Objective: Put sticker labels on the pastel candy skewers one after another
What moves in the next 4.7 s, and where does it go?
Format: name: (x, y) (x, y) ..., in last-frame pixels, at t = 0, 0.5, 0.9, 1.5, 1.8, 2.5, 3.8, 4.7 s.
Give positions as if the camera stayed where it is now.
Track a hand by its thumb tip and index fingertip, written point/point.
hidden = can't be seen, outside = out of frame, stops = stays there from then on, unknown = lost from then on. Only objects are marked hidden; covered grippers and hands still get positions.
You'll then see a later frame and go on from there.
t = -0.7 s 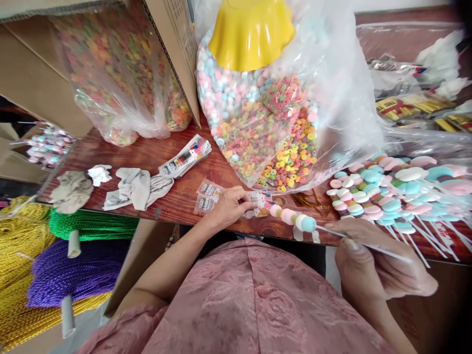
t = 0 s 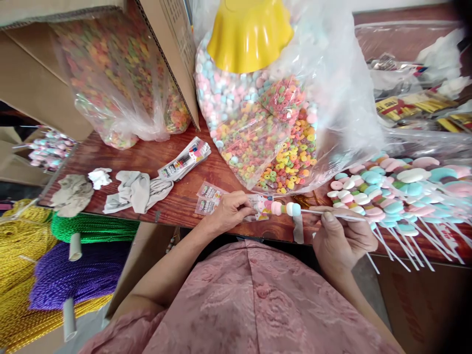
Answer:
pastel candy skewer: (286, 208) (280, 202) (278, 200) (279, 200) (275, 203) (267, 195) (262, 206) (268, 201)
clear printed candy wrapper: (257, 205) (257, 200) (255, 201) (258, 211) (256, 207) (248, 197) (253, 211) (256, 207)
left hand: (255, 209)/(248, 214) (268, 209)/(260, 204) (272, 214)/(262, 202) (284, 240)/(276, 220) (285, 229)/(277, 214) (265, 206)/(253, 201) (273, 236)/(267, 219) (276, 228)/(266, 217)
right hand: (324, 212)/(329, 214) (323, 203)/(328, 201) (322, 196)/(329, 197) (315, 174)/(319, 176) (307, 186)/(315, 191) (294, 179)/(302, 190) (278, 189)/(282, 188) (288, 187)/(292, 188)

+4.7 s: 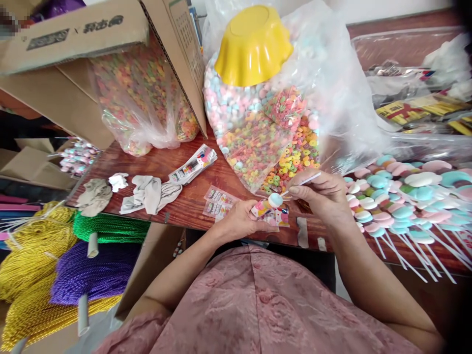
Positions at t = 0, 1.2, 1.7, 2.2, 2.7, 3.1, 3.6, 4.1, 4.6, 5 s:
pastel candy skewer: (270, 204) (269, 209) (266, 216) (267, 214) (271, 216) (270, 221) (275, 221) (269, 211) (272, 214) (257, 217)
clear printed candy wrapper: (260, 209) (264, 214) (259, 222) (264, 216) (267, 218) (269, 225) (275, 223) (269, 217) (273, 220) (255, 221)
left hand: (279, 230)/(269, 219) (280, 233)/(277, 219) (265, 261)/(255, 237) (280, 245)/(276, 226) (289, 237)/(282, 224) (296, 246)/(289, 224) (284, 211)/(280, 214) (270, 192)/(271, 191) (273, 203)/(274, 212) (274, 208)/(264, 217)
right hand: (288, 189)/(292, 191) (277, 191)/(278, 193) (284, 195)/(285, 198) (278, 203)/(280, 207) (282, 211)/(282, 219) (274, 214)/(275, 221) (285, 200)/(287, 199) (268, 205)/(271, 202) (274, 200)/(271, 197) (279, 195)/(276, 195)

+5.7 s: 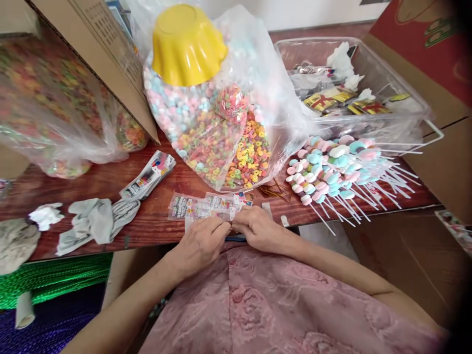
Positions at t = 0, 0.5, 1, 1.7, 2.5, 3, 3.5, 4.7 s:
pastel candy skewer: hidden hidden (222, 221) (248, 206) (227, 210) (226, 209) (231, 225) (229, 229)
clear printed candy wrapper: hidden hidden (219, 227) (245, 213) (225, 216) (224, 213) (227, 230) (229, 229)
gold twist tie: hidden hidden hidden (284, 187) (237, 201) (234, 204) hidden hidden
left hand: (225, 231)/(225, 238) (242, 231)/(239, 242) (233, 208)/(232, 209) (260, 191)/(262, 196) (238, 202)/(241, 202) (233, 197)/(235, 199) (247, 220)/(242, 224) (228, 238)/(224, 235)
right hand: (233, 225)/(231, 228) (244, 224)/(246, 231) (273, 175)/(271, 175) (282, 184)/(278, 188) (242, 200)/(230, 189) (236, 202)/(240, 204) (247, 217)/(250, 223) (245, 232)/(247, 235)

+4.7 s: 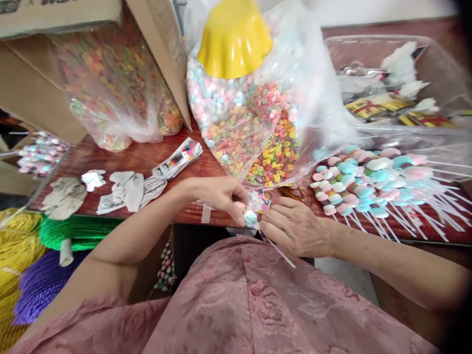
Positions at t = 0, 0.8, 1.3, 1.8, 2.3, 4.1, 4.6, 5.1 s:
pastel candy skewer: (251, 218) (239, 227) (203, 235) hidden hidden hidden hidden hidden
clear printed candy wrapper: (251, 218) (242, 232) (200, 233) hidden hidden hidden hidden hidden
left hand: (250, 226)/(245, 224) (237, 198)/(229, 166) (187, 240)/(196, 236) (233, 217)/(239, 215) (249, 195)/(253, 193) (245, 193)/(247, 195) (249, 193)/(249, 198) (249, 195)/(248, 198)
right hand: (266, 225)/(266, 229) (235, 204)/(234, 202) (194, 235)/(199, 243) (258, 212)/(251, 214) (405, 199)/(396, 195) unknown

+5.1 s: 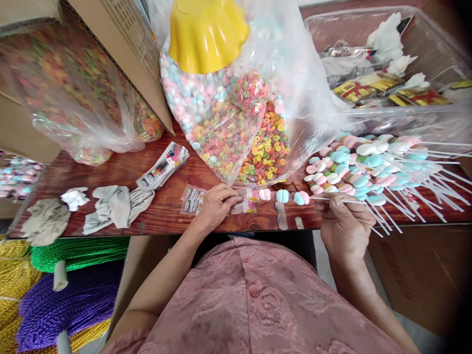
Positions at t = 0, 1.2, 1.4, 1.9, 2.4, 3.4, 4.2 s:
pink and blue candy skewer: (298, 198) (271, 204) (264, 205) (256, 207) (248, 212) (250, 207) (228, 240)
clear printed candy wrapper: (241, 200) (247, 204) (251, 205) (251, 207) (247, 214) (252, 214) (224, 243)
left hand: (241, 197)/(241, 201) (257, 213)/(252, 204) (263, 215)/(250, 209) (262, 218)/(251, 205) (264, 217)/(260, 208) (251, 196)/(257, 197) (250, 231)/(246, 238)
right hand: (332, 200)/(333, 199) (306, 200)/(302, 197) (293, 200)/(292, 201) (279, 198)/(280, 206) (256, 203)/(257, 208) (252, 194)/(249, 194) (256, 228)/(239, 227)

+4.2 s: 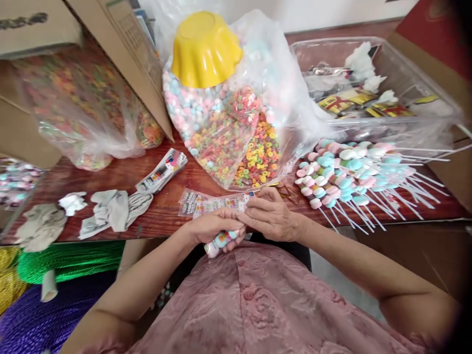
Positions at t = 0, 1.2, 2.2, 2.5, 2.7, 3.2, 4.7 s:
pink and blue candy skewer: (226, 237) (248, 215) (241, 208) (237, 210) (243, 206) (235, 212) (230, 234)
clear printed candy wrapper: (222, 240) (245, 216) (240, 210) (234, 213) (242, 208) (231, 217) (226, 236)
gold twist tie: hidden (278, 184) (249, 207) (246, 205) (246, 206) (248, 208) (244, 217)
left hand: (247, 228)/(243, 236) (253, 219)/(249, 230) (246, 207)/(251, 210) (245, 205)/(248, 207) (249, 208)/(253, 212) (246, 204)/(245, 205) (247, 229)/(245, 230)
right hand: (252, 226)/(237, 225) (282, 188)/(278, 191) (250, 208)/(250, 206) (243, 211)/(246, 191) (246, 213)/(245, 186) (254, 213)/(254, 216) (254, 224)/(253, 231)

